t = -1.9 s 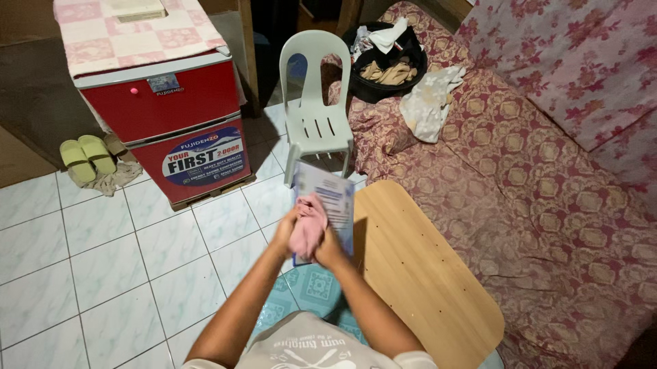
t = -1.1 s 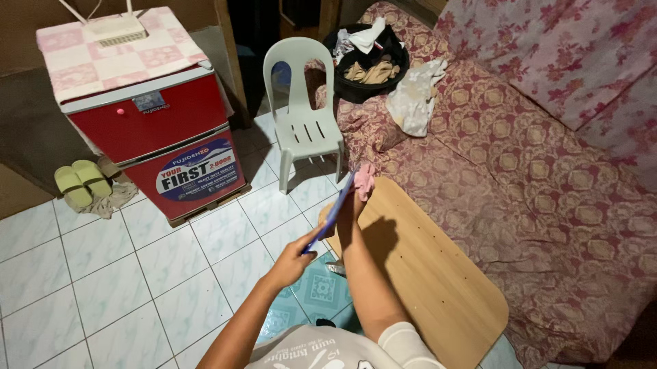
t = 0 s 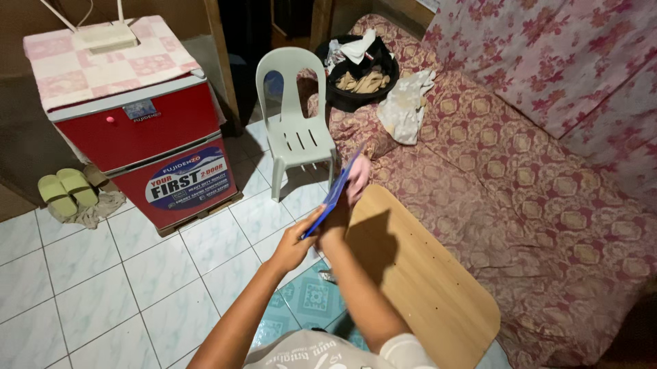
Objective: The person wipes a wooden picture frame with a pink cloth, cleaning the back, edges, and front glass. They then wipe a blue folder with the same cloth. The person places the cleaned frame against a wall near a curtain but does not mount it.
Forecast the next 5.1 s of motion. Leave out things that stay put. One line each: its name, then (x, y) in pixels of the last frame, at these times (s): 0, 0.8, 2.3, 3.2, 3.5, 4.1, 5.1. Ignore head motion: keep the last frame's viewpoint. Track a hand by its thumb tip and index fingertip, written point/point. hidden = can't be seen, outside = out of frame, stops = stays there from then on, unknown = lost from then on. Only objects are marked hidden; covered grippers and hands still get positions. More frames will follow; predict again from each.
blue folder: (335, 195) (332, 191) (277, 192) (296, 213) (302, 211) (304, 221) (317, 222)
pink cloth: (358, 176) (367, 160) (292, 209) (323, 169) (321, 199) (365, 174) (285, 209)
left hand: (313, 239)/(324, 209) (309, 244)/(317, 217) (260, 231)/(263, 218) (283, 248)/(288, 220) (284, 252)/(290, 222) (269, 265)/(267, 237) (285, 242)/(288, 238)
right hand: (342, 192)/(347, 182) (346, 174)/(355, 165) (283, 218)/(284, 208) (315, 179)/(320, 169) (318, 207)/(315, 197) (362, 176)/(357, 175) (288, 222)/(295, 207)

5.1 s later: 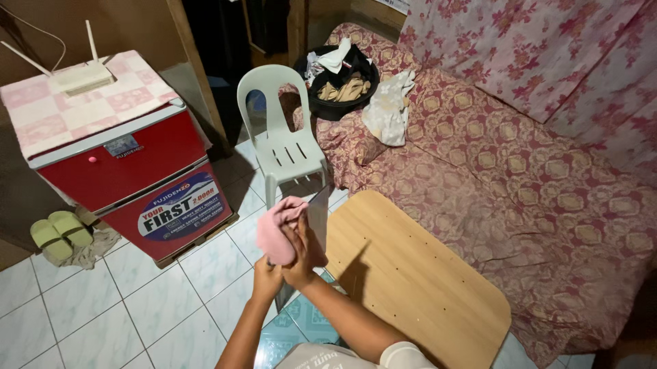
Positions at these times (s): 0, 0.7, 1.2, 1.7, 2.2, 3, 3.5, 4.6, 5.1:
blue folder: (313, 236) (290, 258) (298, 232) (292, 243) (274, 242) (283, 222) (303, 217) (301, 252) (311, 260)
pink cloth: (278, 228) (291, 215) (284, 228) (270, 237) (287, 224) (299, 222) (317, 241) (332, 202) (348, 206)
left hand: (283, 261)/(286, 256) (278, 261)/(280, 258) (275, 257)/(277, 254) (264, 264)/(269, 271) (265, 270)/(268, 266) (276, 256)/(280, 246) (292, 248)/(295, 247) (290, 276)/(295, 260) (288, 295)/(289, 260)
right hand: (283, 240)/(289, 224) (291, 233)/(310, 214) (279, 248)/(295, 224) (277, 250)/(288, 225) (284, 240)/(288, 223) (290, 239)/(294, 221) (301, 248)/(303, 230) (335, 210)/(330, 203) (345, 210)/(345, 208)

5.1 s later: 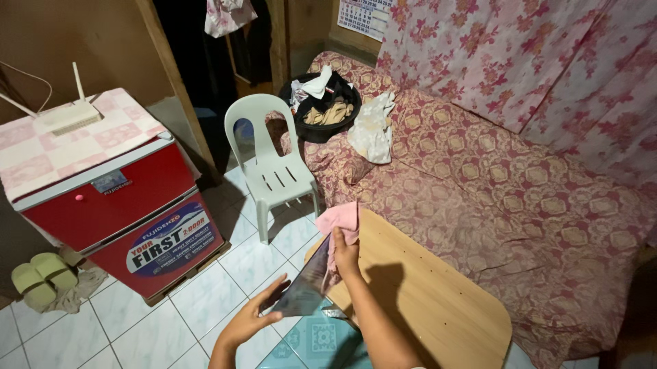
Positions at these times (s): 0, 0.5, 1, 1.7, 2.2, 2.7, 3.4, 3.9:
blue folder: (306, 279) (308, 275) (300, 268) (292, 258) (302, 259) (294, 268) (276, 249) (292, 262)
pink cloth: (340, 222) (313, 236) (314, 238) (307, 247) (340, 234) (308, 229) (294, 251) (343, 254)
left hand: (284, 316)/(284, 280) (298, 290)/(297, 291) (290, 288)/(291, 293) (282, 288)/(284, 285) (285, 291)/(287, 295) (282, 286)/(287, 295) (264, 284)/(271, 291) (266, 307)/(260, 295)
right hand: (337, 227)/(337, 225) (305, 245)/(312, 240) (311, 249)/(318, 239) (295, 263)/(313, 244) (332, 240)/(344, 231) (308, 245)/(323, 229) (284, 268)/(299, 243) (342, 233)/(334, 233)

